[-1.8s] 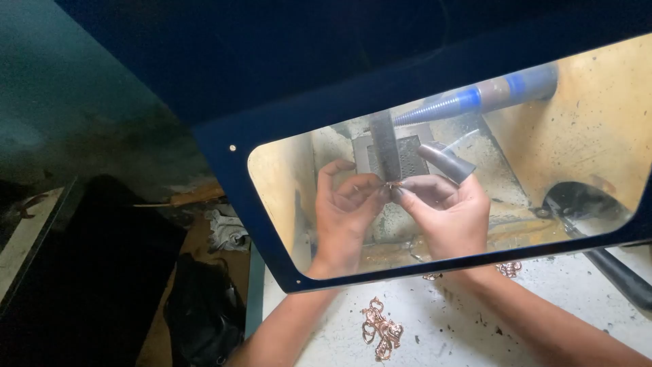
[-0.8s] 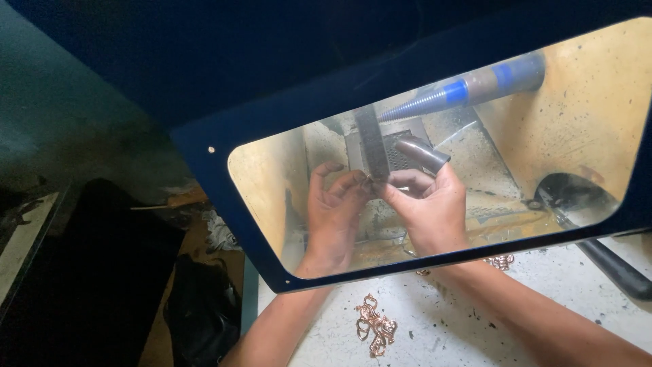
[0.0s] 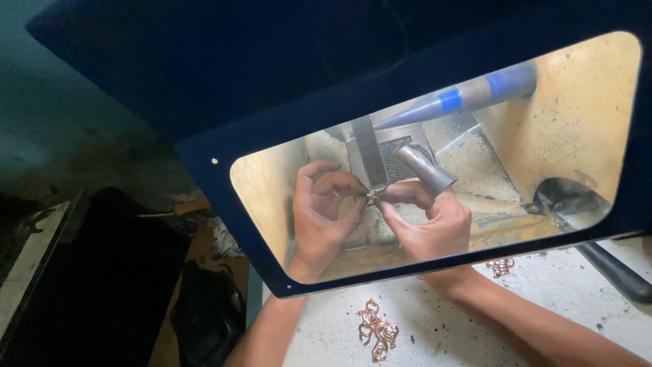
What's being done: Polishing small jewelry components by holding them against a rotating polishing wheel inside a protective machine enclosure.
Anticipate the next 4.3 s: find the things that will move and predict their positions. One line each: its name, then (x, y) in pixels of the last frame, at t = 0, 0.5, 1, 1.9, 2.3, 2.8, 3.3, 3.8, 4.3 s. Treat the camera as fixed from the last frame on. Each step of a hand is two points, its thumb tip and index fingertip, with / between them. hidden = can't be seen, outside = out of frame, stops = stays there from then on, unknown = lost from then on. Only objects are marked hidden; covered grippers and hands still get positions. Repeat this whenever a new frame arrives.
left hand: (369, 200)/(338, 160) (371, 200)/(343, 165) (368, 191)/(354, 166) (370, 187)/(360, 176) (372, 187)/(370, 179) (371, 185)/(369, 180) (377, 188)/(372, 182) (367, 184)/(362, 182) (369, 204)/(360, 190)
right hand: (376, 200)/(390, 169) (377, 195)/(402, 150) (378, 199)/(401, 148) (376, 195)/(381, 224) (371, 186)/(388, 214) (373, 186)/(386, 210) (377, 191)/(394, 216) (369, 184)/(381, 206) (377, 203)/(389, 234)

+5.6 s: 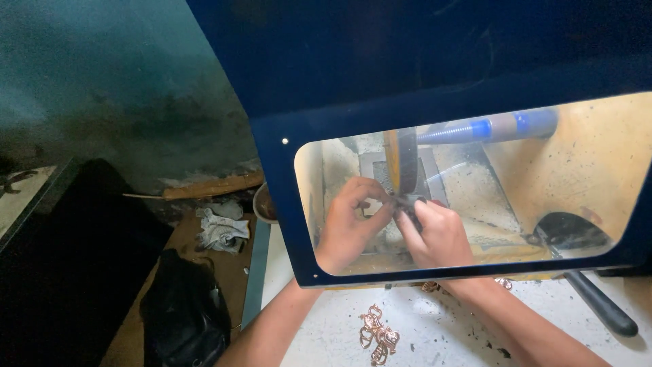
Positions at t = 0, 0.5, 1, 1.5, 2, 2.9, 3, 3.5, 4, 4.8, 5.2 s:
left hand: (393, 206)/(392, 200) (388, 198)/(381, 182) (388, 193)/(378, 183) (393, 207)/(386, 197) (391, 196)/(390, 188) (392, 190)/(390, 182) (391, 190)/(388, 182) (387, 192)/(382, 187) (392, 204)/(385, 197) stops
right hand: (400, 210)/(411, 232) (394, 194)/(405, 224) (388, 190)/(406, 219) (394, 210)/(407, 240) (393, 196)/(405, 223) (393, 191)/(404, 212) (392, 192)/(404, 211) (388, 200)/(403, 222) (398, 207)/(411, 239) (396, 209)/(412, 244) (397, 213)/(413, 248)

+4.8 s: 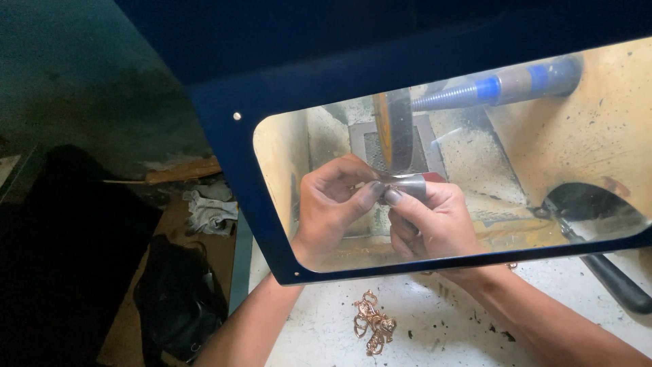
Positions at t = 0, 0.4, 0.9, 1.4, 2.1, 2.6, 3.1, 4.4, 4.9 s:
small copper jewelry piece: (379, 188) (382, 187) (387, 179) (383, 173) (394, 195) (393, 194) (394, 180) (386, 173) (382, 173)
left hand: (379, 186)/(376, 177) (379, 185)/(377, 177) (383, 177)/(381, 169) (380, 167)/(377, 161) (387, 194)/(398, 188) (388, 197)/(393, 191) (389, 191)/(388, 170) (380, 172)/(373, 178) (376, 180)/(370, 180)
right hand: (385, 191)/(403, 230) (386, 194)/(405, 234) (387, 183)/(402, 221) (383, 169)/(401, 197) (393, 206)/(407, 222) (391, 194)/(384, 194) (396, 189)/(406, 157) (400, 178)/(389, 174) (385, 183)/(381, 177)

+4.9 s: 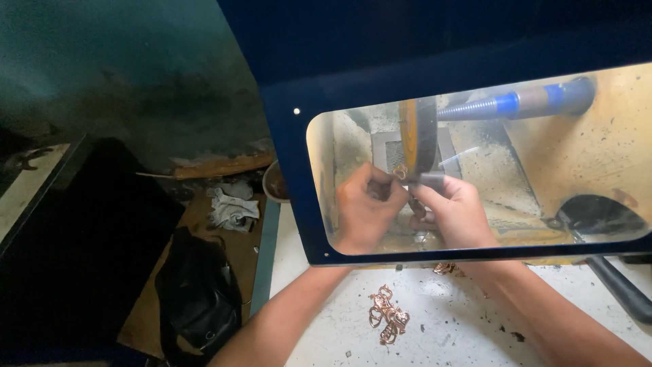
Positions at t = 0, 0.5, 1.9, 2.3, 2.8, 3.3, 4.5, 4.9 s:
small copper jewelry piece: (403, 177) (417, 180) (436, 244) hidden hidden hidden hidden hidden
left hand: (398, 183)/(392, 183) (404, 183)/(403, 173) (425, 244)/(434, 238) (405, 195)/(410, 190) (381, 174)/(390, 166) stops
right hand: (405, 187)/(402, 181) (412, 187)/(427, 168) (442, 186)/(443, 177) (454, 187)/(457, 181) (404, 254)/(416, 243) (409, 252)/(413, 258) (410, 173)/(421, 158) (412, 173)/(424, 160)

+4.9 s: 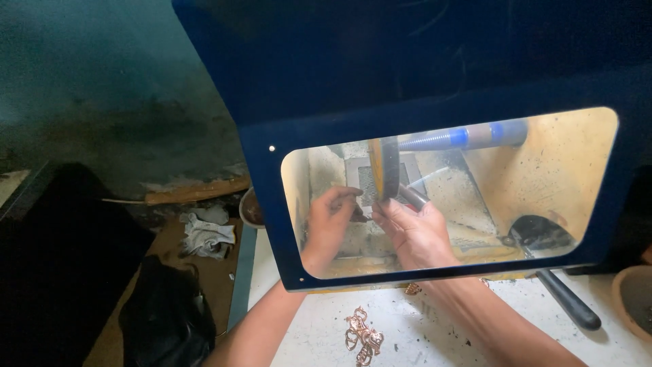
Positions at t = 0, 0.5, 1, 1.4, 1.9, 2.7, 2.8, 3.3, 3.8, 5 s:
small dark green polishing compound lump: (382, 203) (383, 202) (385, 202) (384, 203) (371, 247) (380, 241) (388, 228) hidden hidden hidden
right hand: (380, 198)/(392, 185) (386, 200)/(397, 186) (390, 200)/(405, 186) (387, 199)/(402, 187) (362, 256)/(359, 223) (378, 248)/(374, 212) (384, 242)/(381, 206) (410, 207)/(406, 195) (396, 207)/(403, 200) (368, 256)/(379, 254)

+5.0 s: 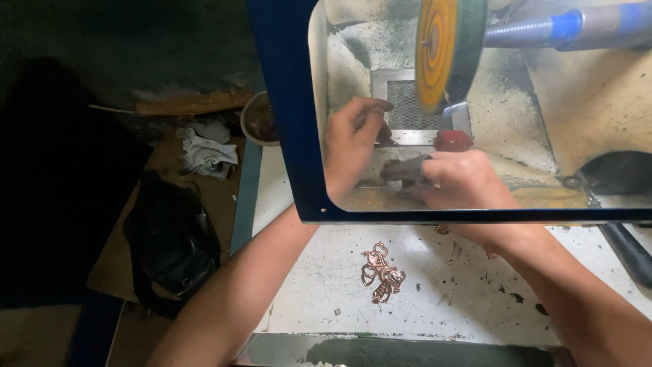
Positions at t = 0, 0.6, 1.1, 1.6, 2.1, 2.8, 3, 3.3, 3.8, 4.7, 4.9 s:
small copper jewelry piece: (380, 251) (376, 251) (402, 198) (431, 140) (429, 135) (421, 131) (420, 130) (417, 127) (427, 122) (423, 122) (421, 122)
left hand: (377, 110)/(393, 105) (373, 111)/(390, 108) (379, 110)/(395, 106) (425, 143)/(426, 130) (425, 133)/(424, 121) (420, 118)/(419, 107) (420, 117)/(419, 106) (421, 112)/(415, 104) (423, 129)/(421, 111) (423, 121)/(399, 90) (420, 119)/(396, 89)
right hand: (399, 187)/(413, 187) (407, 221)/(434, 219) (398, 216)/(401, 198) (411, 148)/(445, 127) (424, 133)/(455, 102) (425, 125)/(472, 84) (421, 120)/(472, 82) (413, 112)/(466, 81) (417, 124)/(474, 79) (428, 121)/(471, 88) (422, 119)/(463, 88)

